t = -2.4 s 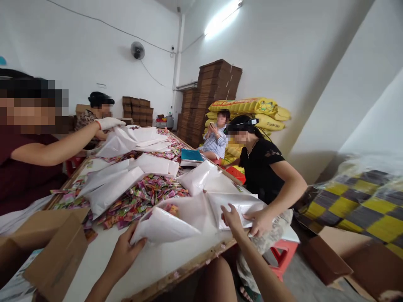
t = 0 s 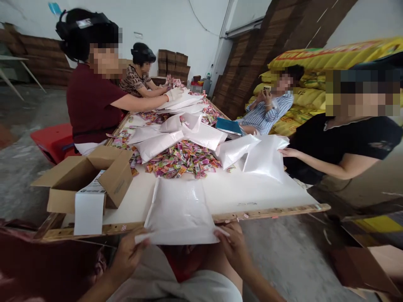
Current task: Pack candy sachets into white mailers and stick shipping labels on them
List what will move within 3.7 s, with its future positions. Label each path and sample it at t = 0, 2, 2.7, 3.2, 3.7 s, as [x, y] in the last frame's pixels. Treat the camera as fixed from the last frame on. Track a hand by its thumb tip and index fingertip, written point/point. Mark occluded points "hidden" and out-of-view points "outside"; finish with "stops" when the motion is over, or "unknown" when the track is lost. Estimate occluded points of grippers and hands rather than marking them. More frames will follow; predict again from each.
white bubble mailer: [181, 213] [163, 213] [163, 213] [163, 213] [176, 217]
strip of shipping labels: [89, 210] [98, 214] [90, 210] [86, 207] [98, 221]
printed shipping label: hidden hidden [95, 238] [154, 207] [161, 207]
left hand: [150, 237]/[156, 236] [103, 229]/[98, 227] unknown
right hand: [216, 230]/[213, 237] [104, 270]/[105, 269] [111, 247]/[109, 249] [176, 183]/[178, 189] [162, 202]/[156, 195]

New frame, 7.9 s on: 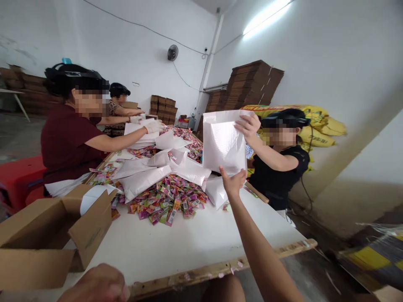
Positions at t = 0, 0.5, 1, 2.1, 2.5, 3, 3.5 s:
white bubble mailer: [225, 144] [210, 206] [167, 263] [162, 288] [161, 290] [161, 290] outside
right hand: [221, 165]/[245, 167] [222, 213]/[213, 214] outside outside outside outside outside

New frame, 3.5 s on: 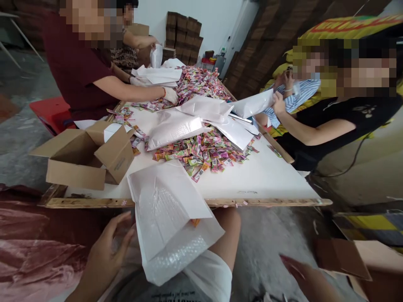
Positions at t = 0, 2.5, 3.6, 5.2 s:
white bubble mailer: [171, 218] [169, 188] stops
strip of shipping labels: [115, 132] [102, 119] [114, 185] [81, 187]
printed shipping label: hidden hidden [119, 206] [163, 181]
printed shipping label: hidden hidden [115, 171] [82, 183]
left hand: [136, 228]/[139, 217] [96, 129]/[100, 133] [97, 190]/[108, 191] [125, 196]/[124, 190]
right hand: [281, 253]/[276, 249] [140, 211]/[136, 211] [131, 197]/[128, 199] [148, 182]/[166, 164]

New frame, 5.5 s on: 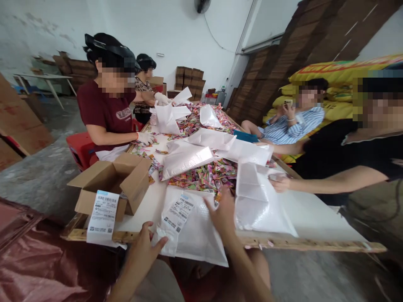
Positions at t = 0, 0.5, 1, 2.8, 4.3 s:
white bubble mailer: [259, 201] [254, 198] [211, 224] [208, 245] [210, 224]
strip of shipping labels: [103, 218] [103, 218] [103, 218] [103, 218] [112, 218]
printed shipping label: [103, 214] [103, 214] [103, 214] [103, 214] [112, 218]
right hand: [205, 196]/[220, 184] [253, 185]/[251, 182] [234, 200]/[225, 204] [276, 294]/[279, 265] unknown

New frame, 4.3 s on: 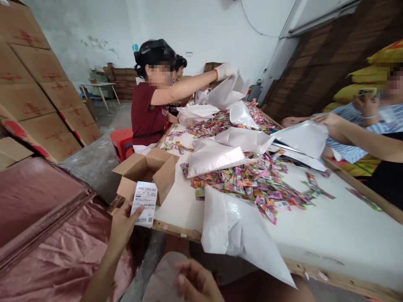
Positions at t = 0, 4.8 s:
printed shipping label: [144, 204] [140, 167]

